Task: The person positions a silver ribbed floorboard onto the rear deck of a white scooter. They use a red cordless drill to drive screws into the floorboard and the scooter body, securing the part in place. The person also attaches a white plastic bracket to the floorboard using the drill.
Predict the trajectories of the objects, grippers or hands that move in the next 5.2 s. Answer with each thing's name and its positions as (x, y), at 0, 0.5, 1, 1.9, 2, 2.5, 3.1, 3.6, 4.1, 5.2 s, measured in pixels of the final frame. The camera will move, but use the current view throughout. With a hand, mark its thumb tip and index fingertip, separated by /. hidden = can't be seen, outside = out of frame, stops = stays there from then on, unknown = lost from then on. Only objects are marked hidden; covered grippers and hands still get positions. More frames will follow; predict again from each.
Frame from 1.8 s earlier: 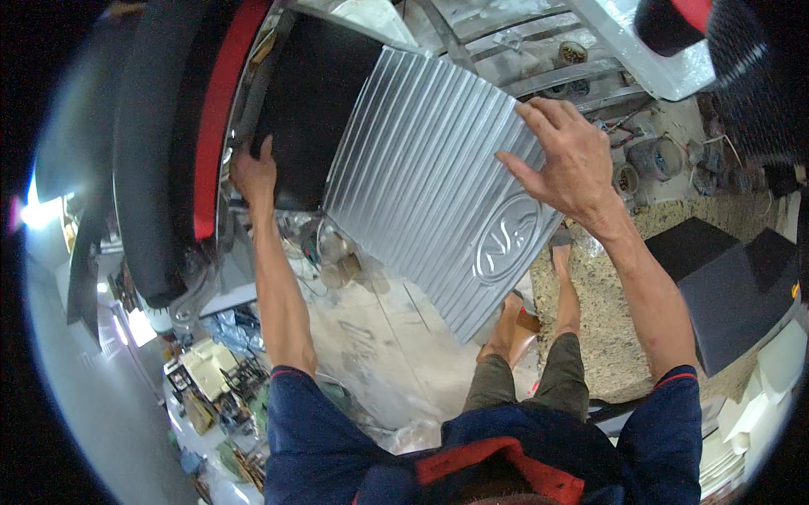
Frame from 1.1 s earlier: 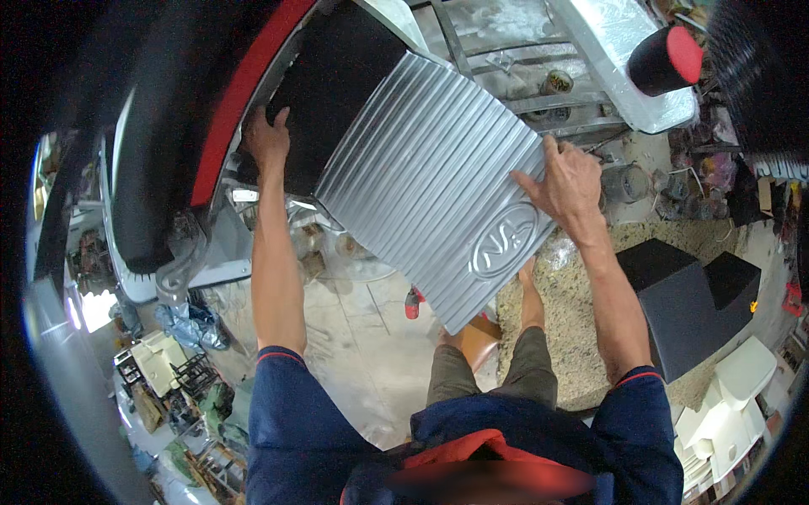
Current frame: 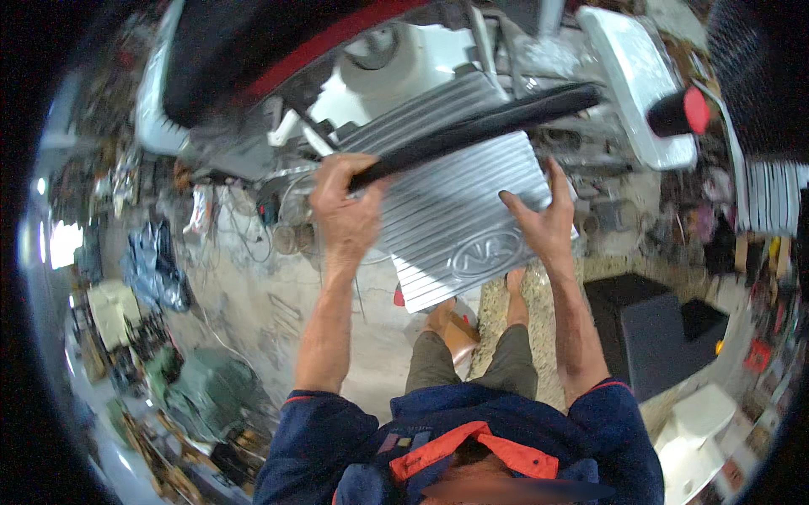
silver ribbed floorboard: (453, 202) (437, 197) stops
flat black panel: (474, 130) (444, 106) (374, 88) (387, 67) (385, 68) (382, 77) (366, 92) (378, 91) (420, 83) (378, 75)
left hand: (386, 175)/(373, 164) (381, 164)/(358, 136) (328, 138)/(313, 133) (315, 133)/(312, 143) (315, 134)/(312, 145) (324, 135)/(323, 142) (335, 130)/(330, 125) (332, 129)/(327, 122) (326, 153)/(305, 143) (318, 131)/(312, 124)
right hand: (512, 194)/(551, 159) (568, 129)/(587, 111) (417, 62)/(426, 26) (453, 64)/(481, 51) (449, 65)/(477, 50) (435, 64)/(458, 41) (341, 94)/(331, 56) (345, 95)/(336, 52) (353, 123)/(346, 87) (436, 63)/(435, 76)

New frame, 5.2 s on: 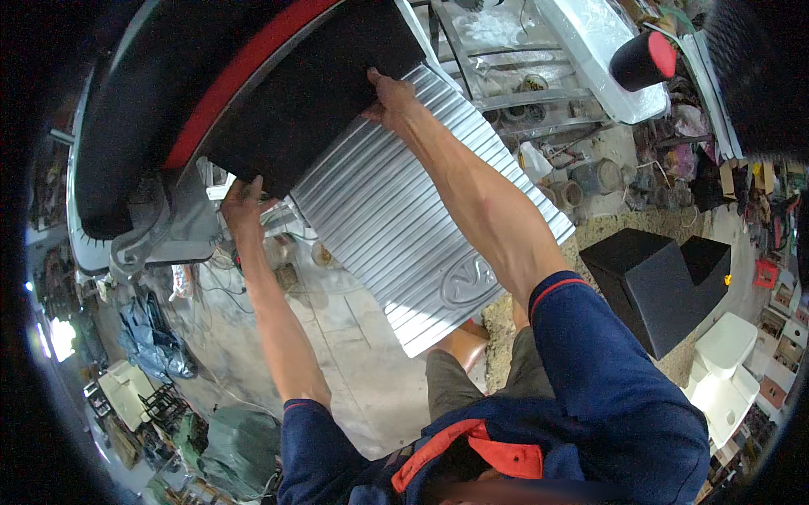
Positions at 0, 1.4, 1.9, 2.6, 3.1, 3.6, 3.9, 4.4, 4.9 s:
silver ribbed floorboard: (404, 227) (404, 227) (404, 227) (404, 227) (404, 227) (404, 227) (404, 227) (414, 207) (393, 222)
flat black panel: (310, 98) (306, 112) (301, 107) (296, 123) (314, 126) (336, 76) (327, 73) (304, 111) (304, 111)
left hand: (261, 180)/(254, 173) (254, 174)/(250, 165) (259, 162)/(259, 150) (264, 148)/(268, 153) (273, 161)/(258, 151) (253, 169)/(239, 164) (255, 176)/(244, 173) (355, 300)/(369, 294) (344, 342)/(357, 324)
right hand: (371, 68)/(374, 82) (295, 84)/(286, 52) (228, 132)/(219, 115) (224, 129)/(220, 114) (227, 130)/(223, 114) (227, 126)/(228, 116) (281, 128)/(262, 116) (520, 197)/(528, 161) (471, 249)/(490, 192)

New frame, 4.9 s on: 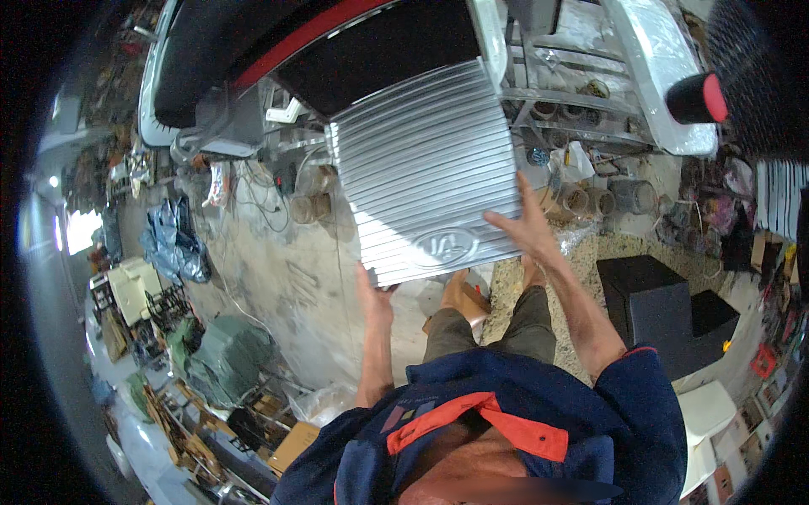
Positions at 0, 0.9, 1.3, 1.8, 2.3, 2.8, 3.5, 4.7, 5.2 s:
silver ribbed floorboard: (427, 174) (371, 182) stops
red cordless drill: (418, 257) (418, 257) (418, 257) (418, 257) (418, 257) (415, 259) (442, 268) (524, 255) (528, 251)
left hand: (357, 266)/(372, 255) (390, 319)/(388, 313) (388, 303)/(390, 305) (411, 335)/(412, 329) (489, 266)/(483, 263) (414, 265)/(394, 255) (429, 270)/(407, 272) (553, 199)/(554, 195) (562, 201)/(562, 195)
right hand: (487, 214)/(518, 172) (570, 314)/(571, 319) (514, 325)/(517, 327) (519, 316)/(530, 321) (534, 330)/(552, 317) (500, 271)/(504, 259) (458, 298)/(454, 271) (509, 255)/(509, 248) (516, 252)/(518, 240)

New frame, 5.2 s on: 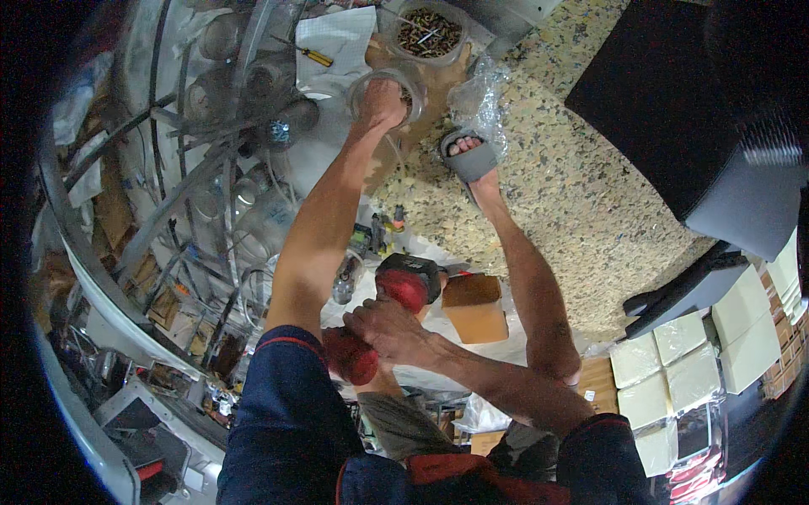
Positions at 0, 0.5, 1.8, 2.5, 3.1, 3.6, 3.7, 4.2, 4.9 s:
red cordless drill: (382, 318) (373, 323) (391, 412) (252, 498) (234, 500) (226, 499) (226, 500) (219, 480) (232, 384)
bunch of brass screws: hidden (370, 112) (140, 483) (196, 484) (209, 489) (212, 494) (212, 493) (193, 475) (176, 430)
brass screw: hidden hidden hidden hidden hidden (201, 489) (200, 488) (188, 473) (167, 421)
left hand: (401, 99)/(393, 90) (368, 106)/(365, 103) (147, 487)/(127, 473) (186, 482)/(181, 476) (198, 486)/(195, 477) (202, 492)/(200, 485) (202, 491)/(201, 484) (186, 474)/(187, 470) (159, 418)/(164, 417)
right hand: (366, 341)/(353, 322) (371, 350)/(356, 325) (364, 424)/(367, 401) (259, 501)/(254, 498) (243, 503)/(235, 487) (239, 503)/(233, 493) (239, 504)/(234, 495) (238, 490)/(221, 476) (245, 406)/(224, 386)

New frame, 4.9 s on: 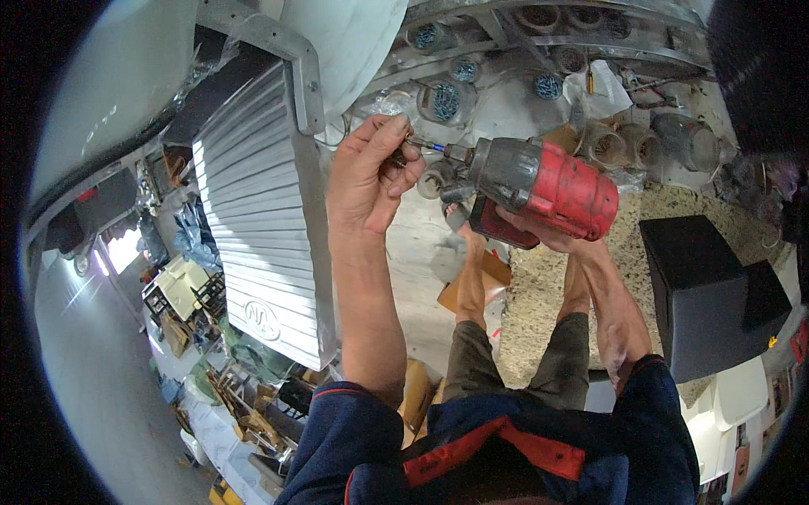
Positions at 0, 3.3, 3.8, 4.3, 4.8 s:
red cordless drill: (537, 192) hidden hidden (461, 9) (503, 91)
bunch of brass screws: (397, 157) (260, 104) (261, 109) (274, 129) (353, 123)
brass screw: (404, 136) hidden hidden (233, 16) (233, 16)
left hand: (392, 119)/(396, 127) (238, 76)/(241, 73) (238, 77)/(236, 72) (247, 95)/(261, 91) (332, 84)/(350, 81)

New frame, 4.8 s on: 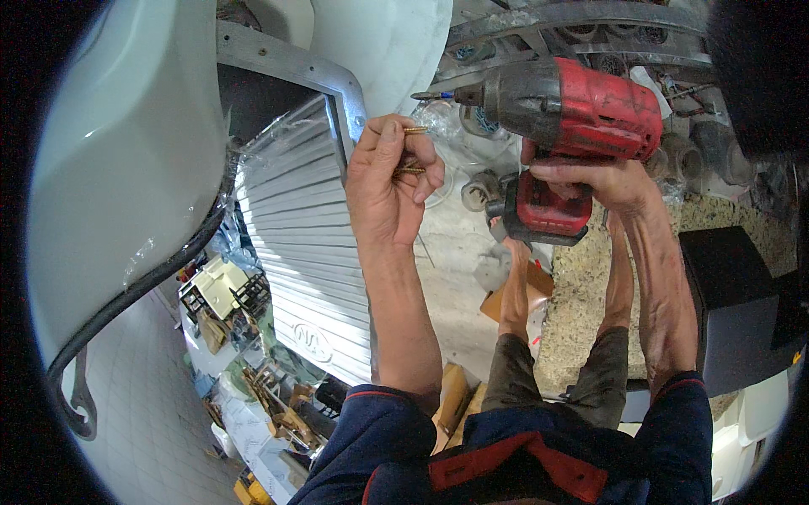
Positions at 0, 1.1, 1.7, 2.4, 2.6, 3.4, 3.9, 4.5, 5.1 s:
red cordless drill: (562, 133) (542, 151) (546, 138) (494, 80) (491, 72) (478, 56) (467, 54) (454, 45) (458, 44)
bunch of brass screws: (410, 168) (407, 148) (421, 131) (378, 101) (371, 99) (359, 105) (402, 150) (522, 330) (523, 360)
brass screw: (412, 129) (381, 112) (389, 97) (336, 64) (326, 64) (319, 65) (312, 66) stops
left hand: (384, 126)/(403, 121) (378, 116)/(387, 107) (393, 99)/(409, 94) (342, 67)/(355, 62) (333, 65)/(346, 60) (313, 71)/(331, 60) (383, 130)/(381, 114) (517, 323)/(528, 307) (523, 350)/(534, 347)
right hand: (535, 179)/(532, 152) (510, 191)/(509, 167) (518, 170)/(522, 159) (467, 107)/(473, 100) (462, 101)/(470, 92) (445, 86)/(467, 83) (437, 87)/(458, 81) (433, 86)/(450, 77) (427, 81)/(451, 73)

